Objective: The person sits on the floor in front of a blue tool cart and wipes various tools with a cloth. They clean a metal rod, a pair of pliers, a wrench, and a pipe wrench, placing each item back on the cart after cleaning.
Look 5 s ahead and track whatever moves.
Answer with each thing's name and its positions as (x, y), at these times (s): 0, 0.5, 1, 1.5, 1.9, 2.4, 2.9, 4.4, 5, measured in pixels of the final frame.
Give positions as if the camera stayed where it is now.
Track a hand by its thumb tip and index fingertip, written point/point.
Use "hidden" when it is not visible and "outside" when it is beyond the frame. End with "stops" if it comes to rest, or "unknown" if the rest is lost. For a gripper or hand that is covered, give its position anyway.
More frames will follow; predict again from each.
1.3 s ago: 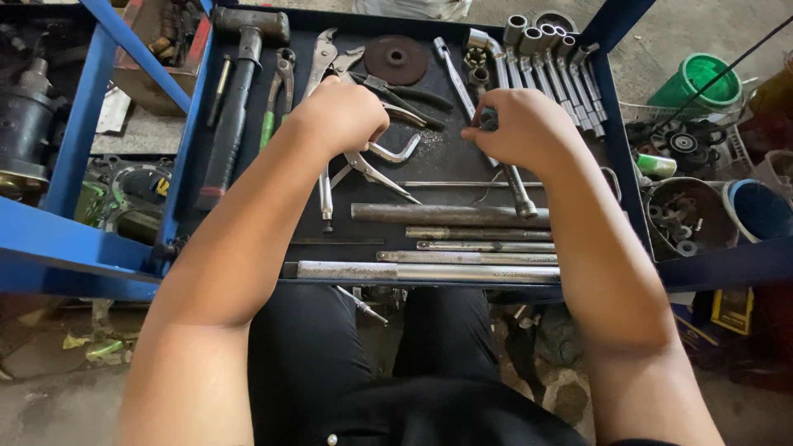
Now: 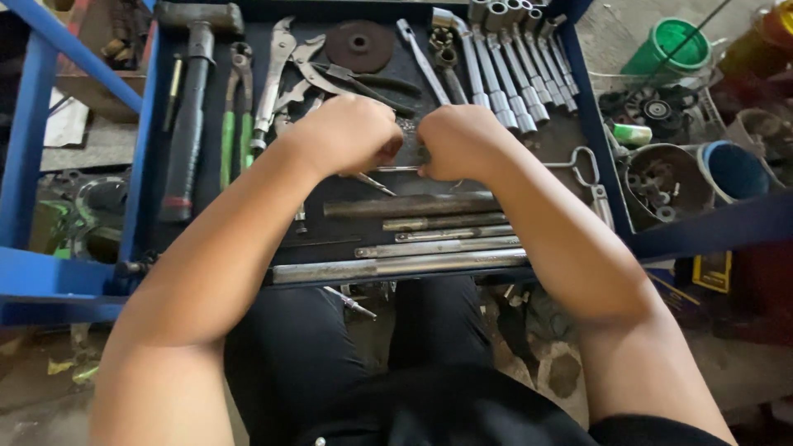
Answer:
dark metal socket wrench bar: (468, 124) (468, 124) (478, 124) (491, 111) (442, 58) (431, 112) (479, 163) (489, 175) (455, 181)
small dark teal cloth: (423, 151) (444, 136) (467, 120) (490, 103) (467, 78) (508, 107) (521, 145) (534, 145) (484, 56)
left hand: (383, 163)/(383, 155) (391, 177)/(392, 168) (395, 170)/(391, 157) (405, 152)/(396, 139) (404, 57)/(419, 90) (368, 109)/(379, 92) (423, 188)/(420, 165) (414, 192)/(421, 168) (413, 195)/(417, 181)
right hand: (427, 178)/(433, 152) (467, 136)/(497, 115) (448, 132)/(470, 107) (488, 131)/(513, 137) (440, 92)/(451, 93) (487, 141)/(484, 113) (518, 181)/(510, 151) (534, 176)/(534, 146) (480, 81)/(482, 58)

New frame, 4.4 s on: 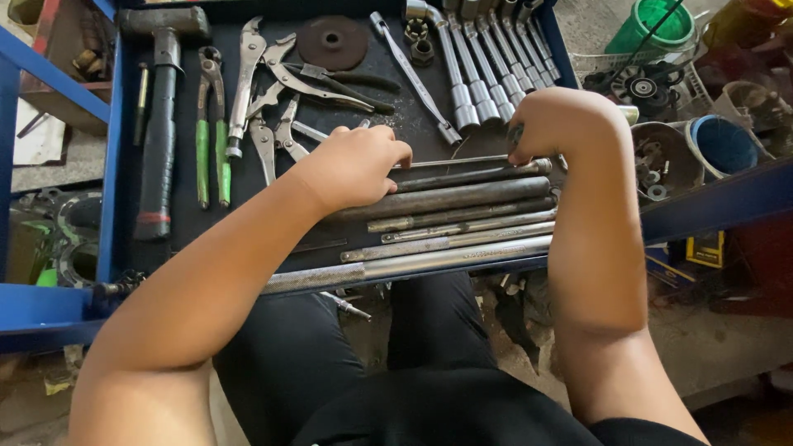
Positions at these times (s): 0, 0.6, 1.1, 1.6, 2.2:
dark metal socket wrench bar: (461, 177) (423, 188) stops
small dark teal cloth: (515, 136) (458, 46) (426, 40) (432, 48) (440, 16)
left hand: (394, 192)/(399, 167) (393, 196)/(396, 180) (391, 178)/(386, 155) (387, 171)/(382, 146) (386, 165)/(382, 141)
right hand: (516, 168)/(515, 137) (456, 72)/(456, 48) (429, 60)/(419, 37) (434, 76)/(428, 45) (439, 31)/(438, 12)

